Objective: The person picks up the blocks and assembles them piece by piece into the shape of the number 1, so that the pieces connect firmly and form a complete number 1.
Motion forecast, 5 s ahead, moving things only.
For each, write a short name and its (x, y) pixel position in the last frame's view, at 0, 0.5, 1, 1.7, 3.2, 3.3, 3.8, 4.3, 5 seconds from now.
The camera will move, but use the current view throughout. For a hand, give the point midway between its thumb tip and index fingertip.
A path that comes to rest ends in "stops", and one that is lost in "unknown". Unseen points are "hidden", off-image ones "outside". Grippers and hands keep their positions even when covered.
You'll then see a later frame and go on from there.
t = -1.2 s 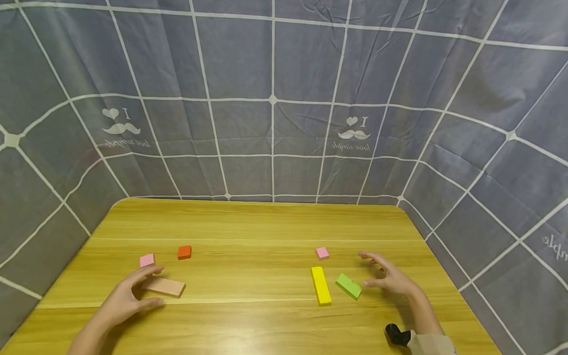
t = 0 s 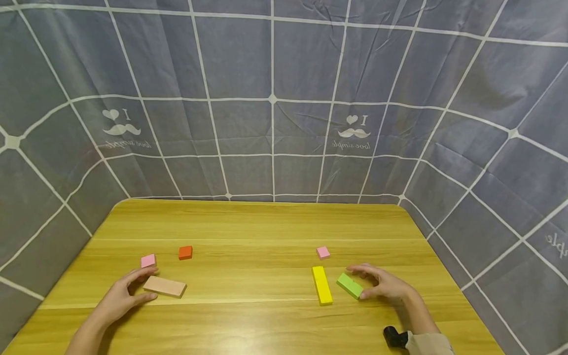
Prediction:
long natural wood block: (165, 286) (165, 286) (166, 287) (169, 285) (240, 286) (243, 288) (258, 296) (268, 300) (274, 302)
left hand: (152, 282) (151, 283) (150, 286) (153, 287) (225, 289) (230, 291) (245, 299) (255, 303) (261, 306)

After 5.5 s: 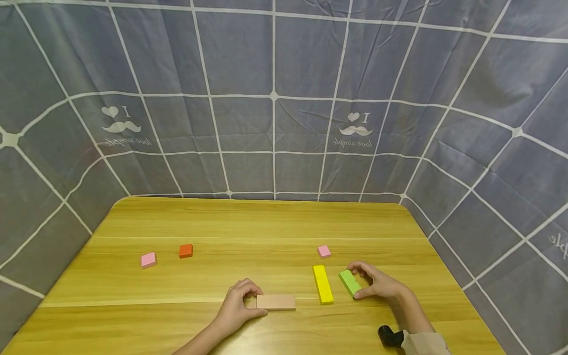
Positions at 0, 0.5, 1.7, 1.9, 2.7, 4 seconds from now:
green rectangular block: (351, 284) (350, 283) (349, 281) (348, 280) (329, 261) (282, 272)
right hand: (348, 283) (349, 283) (348, 282) (347, 280) (329, 262) (282, 273)

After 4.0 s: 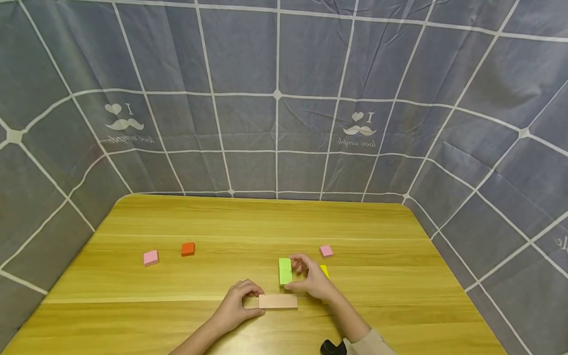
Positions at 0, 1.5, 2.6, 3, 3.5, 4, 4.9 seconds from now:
green rectangular block: (285, 271) (282, 276) (280, 280) stops
right hand: (284, 272) (280, 276) (280, 277) (280, 278) (280, 273) (303, 253) (322, 273)

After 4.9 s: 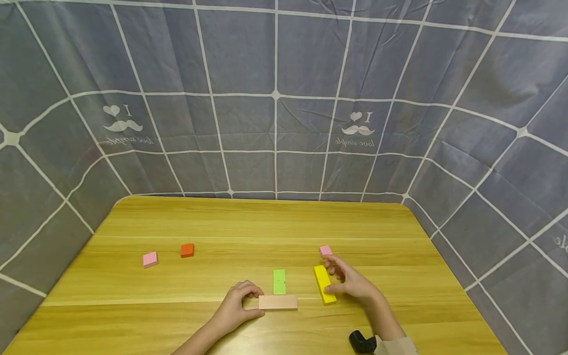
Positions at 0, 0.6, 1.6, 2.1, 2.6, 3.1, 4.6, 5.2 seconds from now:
long yellow block: (324, 284) (324, 284) (324, 284) (324, 283) (323, 283) (320, 280) (287, 249) (281, 250)
right hand: (321, 273) (323, 279) (323, 282) (323, 282) (323, 282) (321, 279) (287, 249) (281, 250)

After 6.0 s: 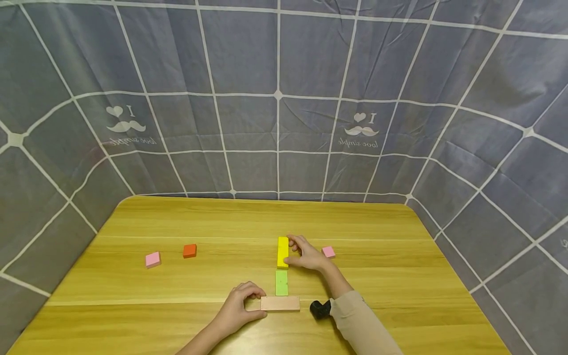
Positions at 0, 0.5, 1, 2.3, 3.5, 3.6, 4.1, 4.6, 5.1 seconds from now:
right hand: (282, 249) (282, 249) (280, 250) (281, 250) (323, 238) (327, 239) (329, 248) stops

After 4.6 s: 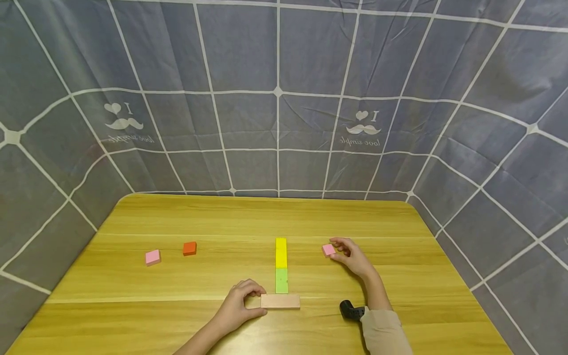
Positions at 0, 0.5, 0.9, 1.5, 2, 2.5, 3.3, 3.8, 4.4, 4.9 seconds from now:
small pink square block: (328, 249) (328, 249) (328, 249) (326, 244) (314, 233) (301, 228) (286, 227) (284, 229) stops
right hand: (329, 248) (328, 249) (328, 249) (325, 244) (312, 232) (300, 228) (286, 227) (282, 229) stops

